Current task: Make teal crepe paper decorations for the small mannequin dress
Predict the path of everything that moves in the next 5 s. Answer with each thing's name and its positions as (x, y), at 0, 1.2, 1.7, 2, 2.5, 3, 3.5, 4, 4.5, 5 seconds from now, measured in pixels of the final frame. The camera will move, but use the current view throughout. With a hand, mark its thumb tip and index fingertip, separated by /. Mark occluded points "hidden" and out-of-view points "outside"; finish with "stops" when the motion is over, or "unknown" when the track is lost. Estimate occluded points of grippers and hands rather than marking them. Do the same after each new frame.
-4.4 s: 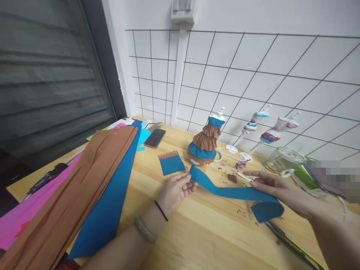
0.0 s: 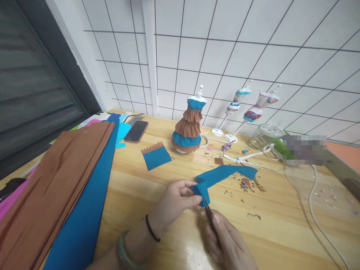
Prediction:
yellow-handled thread snips: (213, 227) (212, 220) (214, 219) (213, 218) (211, 216) stops
left hand: (207, 199)/(202, 189) (208, 200)/(205, 192) (209, 203)/(209, 196) (209, 204)/(211, 198) (211, 204)/(210, 194) (208, 202)/(207, 191) (206, 204)/(206, 191) (205, 203)/(207, 188) (205, 206)/(208, 188) (206, 209)/(209, 189)
right hand: (215, 220)/(204, 213) (211, 212)/(207, 221) (213, 213)/(208, 220) (213, 212)/(208, 223) (212, 213)/(209, 225) (209, 216)/(200, 214) (210, 216)/(202, 217) (210, 215)/(204, 214) (214, 214)/(218, 197) (216, 214)/(218, 193)

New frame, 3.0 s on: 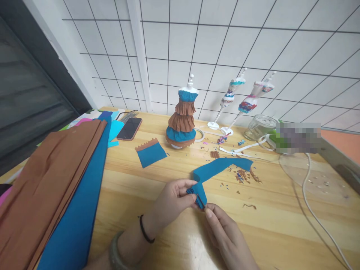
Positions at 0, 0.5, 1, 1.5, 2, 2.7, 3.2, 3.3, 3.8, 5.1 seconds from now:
small folded teal crepe paper piece: hidden hidden hidden hidden hidden hidden (197, 200) (195, 198) (192, 195) (207, 205)
yellow-handled thread snips: (204, 209) (205, 209) (205, 208) (205, 209) (205, 209) (204, 209) (213, 202) (217, 201) (234, 198) (242, 203)
left hand: (203, 197)/(202, 186) (201, 199)/(201, 185) (200, 198)/(202, 183) (200, 201)/(203, 182) (201, 204)/(204, 184) (201, 204)/(204, 183) (204, 200)/(201, 181) (201, 196)/(198, 180) (196, 188)/(193, 186) (209, 204)/(203, 200)
right hand: (204, 210)/(195, 209) (205, 211)/(197, 212) (206, 210)/(200, 208) (209, 208)/(214, 191) (211, 208)/(214, 186) (210, 208)/(212, 188) (218, 203)/(216, 186) (222, 199)/(219, 185) (229, 199)/(231, 188) (211, 213)/(206, 207)

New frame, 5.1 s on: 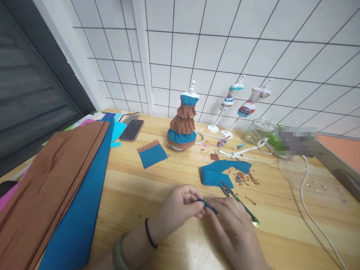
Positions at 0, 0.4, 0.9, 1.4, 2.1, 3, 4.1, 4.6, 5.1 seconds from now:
small folded teal crepe paper piece: (206, 205) (206, 205) (205, 206) (196, 197) (195, 197) (190, 189) (192, 182) (198, 193) (198, 194)
yellow-handled thread snips: (240, 203) (240, 203) (240, 203) (240, 203) (238, 200) (231, 219) stops
roll of white double-sided tape: (198, 138) (198, 138) (198, 138) (198, 138) (198, 138) (197, 139) hidden (253, 178) (274, 197)
left hand: (209, 204)/(202, 200) (203, 208)/(206, 208) (201, 206)/(204, 211) (191, 199)/(196, 202) (190, 198)/(196, 200) (188, 192)/(191, 193) (190, 186)/(193, 186) (194, 194)/(198, 198) (196, 195)/(193, 198)
right hand: (210, 213)/(205, 207) (212, 212)/(208, 208) (209, 210)/(203, 208) (212, 213)/(206, 207) (240, 200)/(236, 197) (199, 148)/(198, 145) unknown

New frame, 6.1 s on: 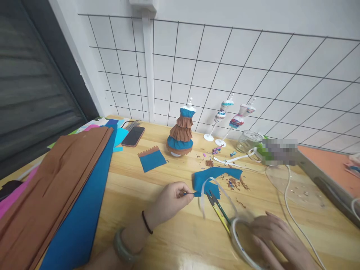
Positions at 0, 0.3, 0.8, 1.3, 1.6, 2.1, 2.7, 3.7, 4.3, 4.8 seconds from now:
small folded teal crepe paper piece: (193, 194) (188, 184) (188, 182) (194, 187) (189, 191) (192, 194) (175, 181) stops
roll of white double-sided tape: (251, 245) (231, 236) stops
left hand: (194, 195)/(192, 199) (190, 187)/(187, 191) (189, 184)/(189, 188) (197, 191)/(197, 197) (192, 193)/(196, 192) (192, 196)/(198, 195) (173, 183)/(174, 186) (196, 201)/(194, 209) (199, 207)/(197, 213) (197, 207)/(197, 212)
right hand: (250, 241)/(244, 229) (222, 183)/(223, 173) (221, 185)/(218, 184) (200, 202)/(194, 203) (198, 202)/(195, 201) (201, 200)/(199, 195) (199, 202)/(199, 207) (202, 200)/(201, 192) (199, 200)/(195, 201) (203, 198)/(203, 204)

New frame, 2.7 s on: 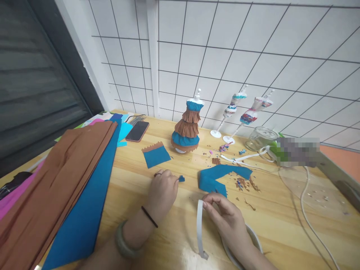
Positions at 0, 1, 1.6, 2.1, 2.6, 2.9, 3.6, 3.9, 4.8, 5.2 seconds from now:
left hand: (177, 180)/(179, 183) (202, 202)/(199, 209) (205, 208)/(203, 214) (203, 209)/(203, 213) (202, 205)/(199, 207) (201, 205)/(199, 205) (205, 207)/(203, 209) (205, 206)/(205, 207) (205, 217)/(204, 219) (208, 238)/(204, 241)
right hand: (205, 203)/(204, 208) (208, 201)/(208, 192) (205, 201)/(201, 201) (210, 200)/(210, 206) (234, 183)/(234, 186) (255, 179)/(255, 178) (217, 210)/(212, 209) (213, 212)/(205, 205) (218, 190)/(217, 198) (215, 192)/(208, 191)

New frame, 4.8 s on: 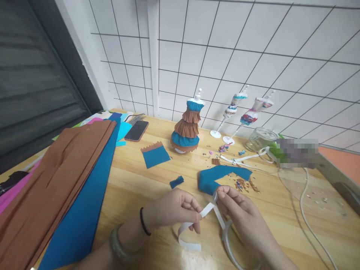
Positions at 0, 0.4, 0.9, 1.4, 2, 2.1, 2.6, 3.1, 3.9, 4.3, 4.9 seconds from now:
small folded teal crepe paper piece: (177, 182) (177, 182) (177, 182) (177, 182) (177, 182) (177, 182) (177, 182) (177, 182) (181, 181) (195, 188) (201, 194)
left hand: (205, 219)/(203, 220) (208, 241)/(203, 243) (201, 199)/(199, 205) (203, 203)/(202, 210) (203, 205)/(203, 207) (202, 204)/(202, 207) (200, 204)/(200, 202) (181, 172)/(182, 178) (178, 184)/(180, 186) (190, 191)/(195, 193) (196, 198)/(202, 198)
right hand: (218, 191)/(216, 199) (215, 194)/(208, 193) (202, 212)/(199, 203) (199, 212)/(195, 205) (199, 211)/(199, 214) (200, 210)/(200, 214) (199, 210)/(200, 220) (194, 217)/(194, 219) (193, 220)/(192, 222) (200, 208)/(197, 212) (200, 202)/(197, 206)

